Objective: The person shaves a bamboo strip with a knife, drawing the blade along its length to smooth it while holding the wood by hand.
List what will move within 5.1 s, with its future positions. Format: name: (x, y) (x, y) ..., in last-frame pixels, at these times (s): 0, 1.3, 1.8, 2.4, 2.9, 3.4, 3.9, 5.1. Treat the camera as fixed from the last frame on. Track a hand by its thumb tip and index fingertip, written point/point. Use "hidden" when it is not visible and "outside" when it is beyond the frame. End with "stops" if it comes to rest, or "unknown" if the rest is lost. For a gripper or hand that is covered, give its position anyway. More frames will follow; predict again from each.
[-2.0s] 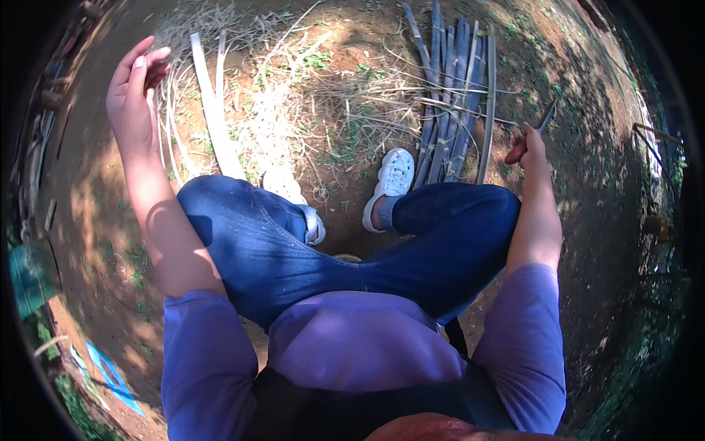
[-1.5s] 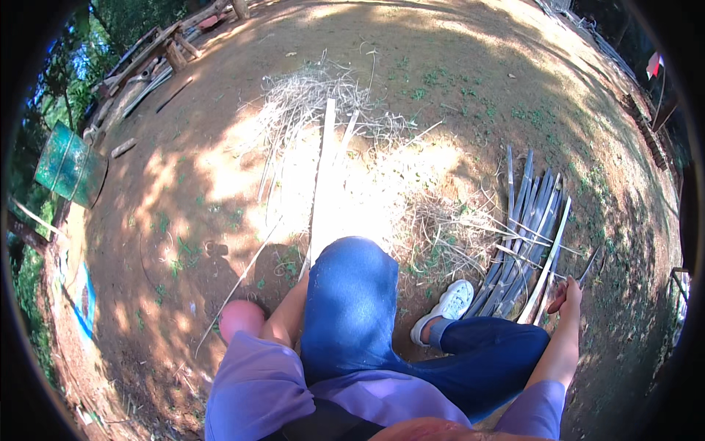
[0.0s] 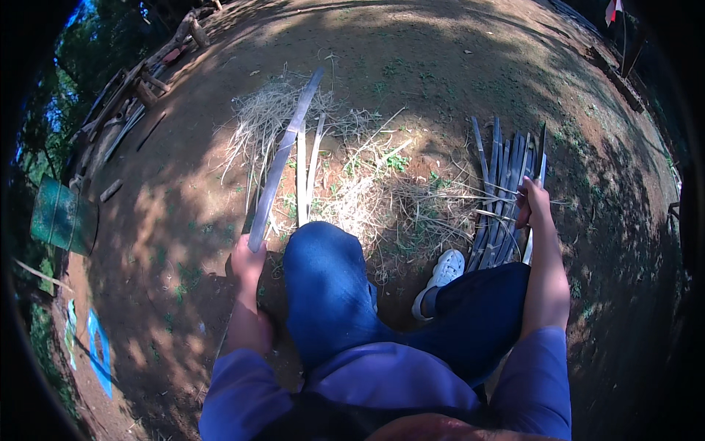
long knife with reddish handle: (538, 171) (438, 161) (423, 162) (401, 216) (381, 218) (410, 228) (373, 220) (395, 226)
wide bamboo strip with dark skin: (284, 152) (324, 149) (334, 153) (319, 156) (341, 187) (362, 188) (363, 197) (355, 187)
left hand: (264, 242)/(253, 238) (240, 135)/(216, 91) (280, 115)/(306, 116) (268, 134)/(296, 137) (285, 171)/(316, 172) (302, 177)/(332, 176) (301, 193)/(334, 194) (270, 212)/(328, 167)
right hand: (526, 178)/(524, 185) (440, 216)/(452, 211) (421, 209)/(429, 208) (395, 241)/(395, 249) (385, 252)/(386, 262) (408, 244)/(402, 260) (391, 247)/(392, 261) (396, 247)/(395, 264)

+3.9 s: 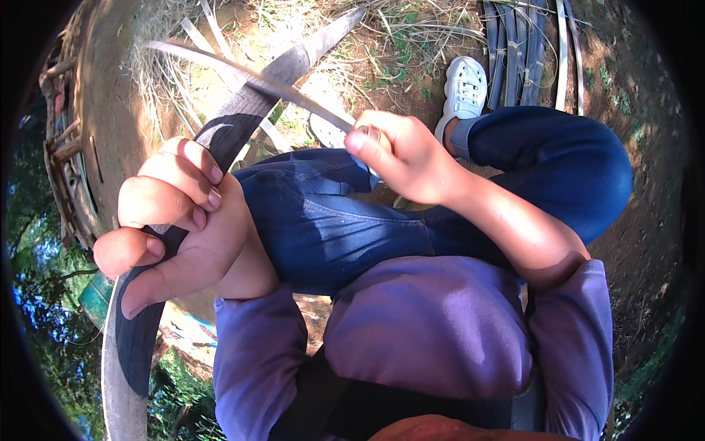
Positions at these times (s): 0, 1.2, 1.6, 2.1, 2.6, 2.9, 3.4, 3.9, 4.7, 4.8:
long knife with reddish handle: (303, 101) (350, 76) (265, 134) (311, 77) (349, 70) (308, 97) (275, 128) (262, 144) (384, 58) (333, 63)
wide bamboo strip with dark skin: (215, 149) (197, 133) (189, 150) (180, 143) (168, 140) (165, 161) (173, 137) (154, 161) (90, 226) (86, 237)
left hand: (126, 323)/(150, 250) (142, 336)/(105, 232) (138, 345)/(114, 225) (133, 346)/(100, 212) (120, 339)/(94, 203) (123, 334)/(98, 209) (122, 325)/(98, 200) (114, 321)/(93, 202) (114, 268)/(118, 150) (116, 271)/(120, 152)
right hand: (354, 130)/(369, 141) (367, 109)/(381, 129) (338, 169)/(355, 172) (345, 124)/(363, 146) (367, 98)/(372, 124) (360, 127)/(367, 139) (344, 154)/(362, 160) (340, 170)/(353, 170) (396, 79)/(401, 105) (370, 95)/(377, 121)

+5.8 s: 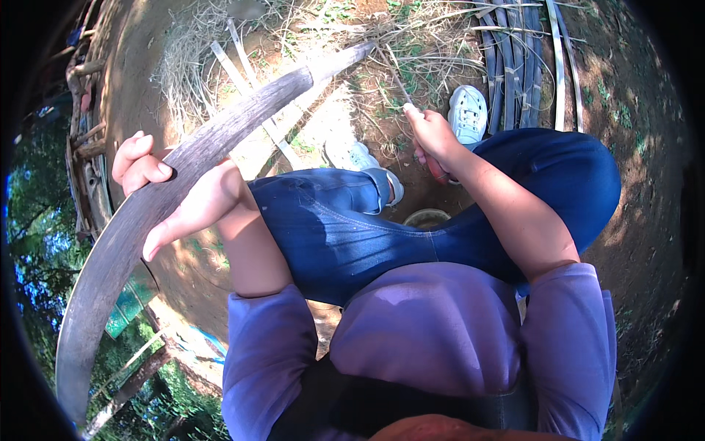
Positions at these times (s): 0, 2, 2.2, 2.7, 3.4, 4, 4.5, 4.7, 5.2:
long knife with reddish handle: (401, 86) (403, 80) (352, 86) (332, 101) (335, 123) (382, 88) (361, 100) (373, 119) (379, 113)
wide bamboo strip with dark skin: (198, 152) (197, 133) (189, 130) (186, 136) (188, 142) (189, 130) (174, 149) (245, 185) (296, 214)
left hand: (147, 277)/(156, 168) (125, 266)/(128, 162) (119, 262)/(127, 157) (112, 256)/(130, 162) (108, 257)/(128, 165) (105, 239)/(135, 158) (92, 273)/(110, 206) (187, 336)/(199, 265) (287, 356)/(291, 295)
right hand: (397, 108)/(402, 131) (408, 98)/(416, 125) (374, 112)/(380, 134) (360, 130)/(370, 153) (364, 142)/(375, 162) (387, 113)/(395, 134) (371, 131)/(377, 129) (388, 156)/(386, 132) (401, 149)/(391, 138)

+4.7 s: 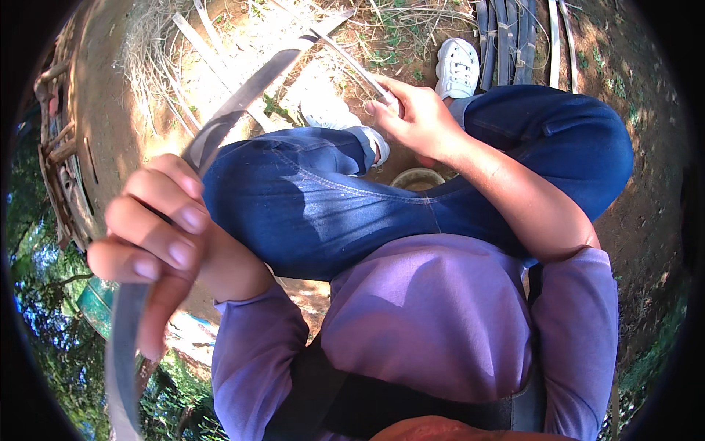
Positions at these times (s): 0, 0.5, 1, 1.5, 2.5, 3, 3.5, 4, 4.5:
long knife with reddish handle: (358, 68) (364, 63) (364, 57) (348, 70) (351, 22) (344, 38) (365, 12) (350, 35) (407, 11)
wide bamboo strip with dark skin: (201, 149) (269, 179) (241, 176) (233, 179) (213, 124) (200, 109) (222, 104) (158, 172) (103, 92)
left hand: (156, 351)/(147, 265) (275, 360)/(271, 284) (242, 311)/(258, 220) (271, 297)/(251, 207) (194, 272)/(216, 194) (159, 269)/(197, 193) (170, 272)/(196, 197) (120, 221)/(158, 165) (128, 54)/(125, 53)
right hand: (377, 109)/(373, 83) (390, 102)/(378, 91) (369, 75)/(382, 88) (358, 92)/(371, 97) (373, 37)/(384, 47) (353, 52)/(364, 54) (380, 33)/(387, 40) (347, 52)/(371, 59) (416, 30)/(423, 45)

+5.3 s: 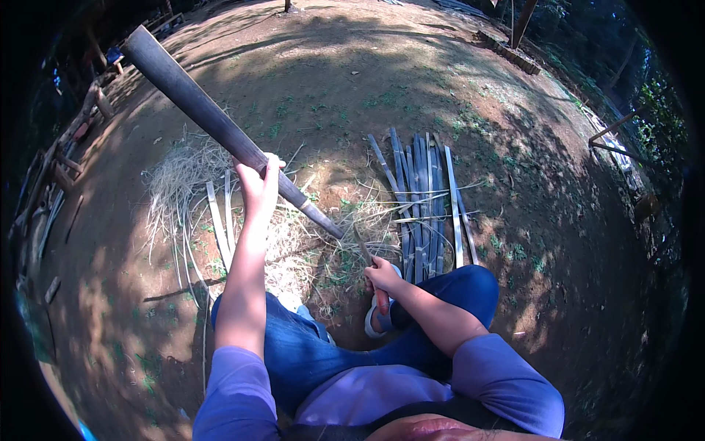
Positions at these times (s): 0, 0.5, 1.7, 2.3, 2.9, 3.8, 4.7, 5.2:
long knife with reddish handle: (366, 252) (351, 253) (329, 240) (348, 261) (338, 238) (332, 232) (342, 239) (356, 256)
wide bamboo strip with dark skin: (242, 149) (241, 161) (250, 181) (245, 182) (250, 174) (224, 168) (241, 171) (248, 173)
left hand: (272, 156)/(257, 151) (257, 156)/(259, 152) (233, 150)/(241, 162) (233, 151)/(240, 162) (235, 147)/(243, 162) (228, 153)/(239, 169) (231, 148)/(240, 162) (237, 146)/(244, 158)
right hand: (365, 272)/(363, 258) (357, 270)/(354, 266) (331, 259)/(332, 242) (347, 269)/(348, 262) (339, 261)/(338, 258) (334, 252)/(330, 251) (337, 250)/(335, 247) (352, 258)/(352, 258)

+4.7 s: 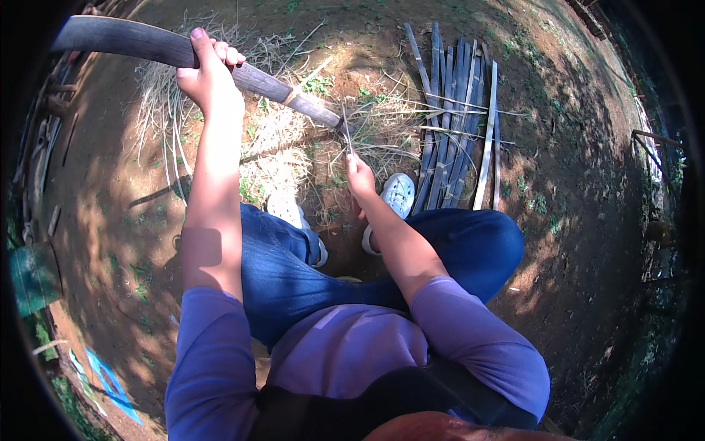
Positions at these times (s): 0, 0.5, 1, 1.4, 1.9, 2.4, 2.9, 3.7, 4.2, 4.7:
long knife with reddish handle: (348, 139) (363, 159) (360, 153) (316, 109) (335, 124) (328, 120) (337, 120) (330, 128) (307, 113) (318, 119)
wide bamboo strip with dark skin: (209, 61) (216, 62) (224, 66) (243, 71) (266, 80) (274, 88) (252, 74) (239, 74) (230, 73) (242, 71)
left hand: (194, 34)/(209, 49) (200, 30)/(213, 44) (204, 26)/(213, 45) (215, 16)/(216, 46) outside/(238, 29) (221, 3)/(229, 26) (205, 22)/(215, 47) (225, 40)/(220, 61) (234, 52)/(223, 72) (234, 38)/(225, 59)
right hand: (340, 152)/(339, 147) (357, 162)/(357, 161) (356, 167)/(356, 165) (328, 135)/(324, 150) (341, 144)/(338, 160) (333, 145)/(330, 158) (335, 142)/(332, 154) (330, 148)/(329, 141) (325, 147)/(321, 166) (333, 147)/(330, 163)

